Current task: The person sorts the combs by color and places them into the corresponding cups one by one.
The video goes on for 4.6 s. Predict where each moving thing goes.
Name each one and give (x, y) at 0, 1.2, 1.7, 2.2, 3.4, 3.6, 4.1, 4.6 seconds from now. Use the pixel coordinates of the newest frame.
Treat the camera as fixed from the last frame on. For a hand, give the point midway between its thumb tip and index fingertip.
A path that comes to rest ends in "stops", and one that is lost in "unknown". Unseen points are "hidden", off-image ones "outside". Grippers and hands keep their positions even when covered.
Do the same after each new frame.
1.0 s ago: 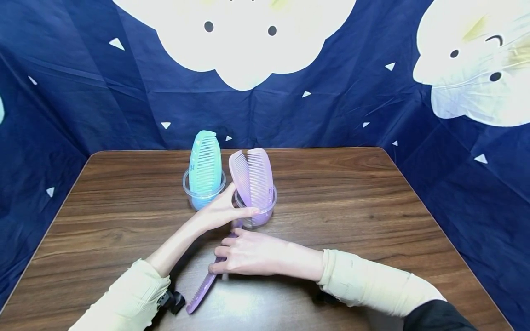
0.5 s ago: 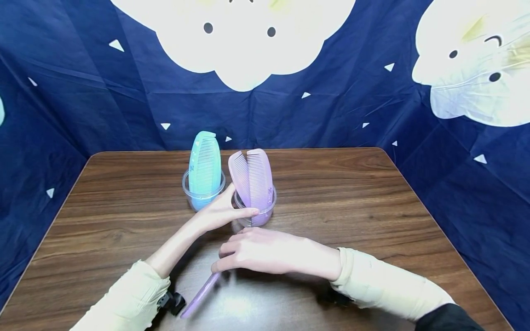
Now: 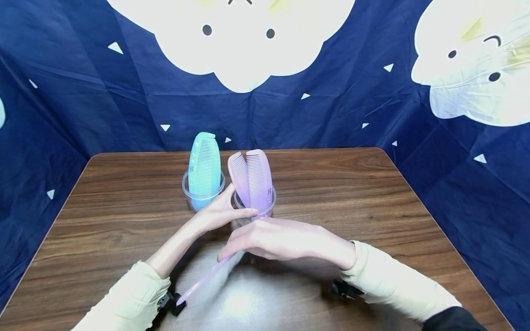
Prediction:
purple plastic comb: (222, 263) (246, 196) (265, 164) (267, 162) (264, 178) (263, 181) stops
right hand: (225, 258) (253, 200) (265, 171) (265, 169) (264, 181) (263, 184) stops

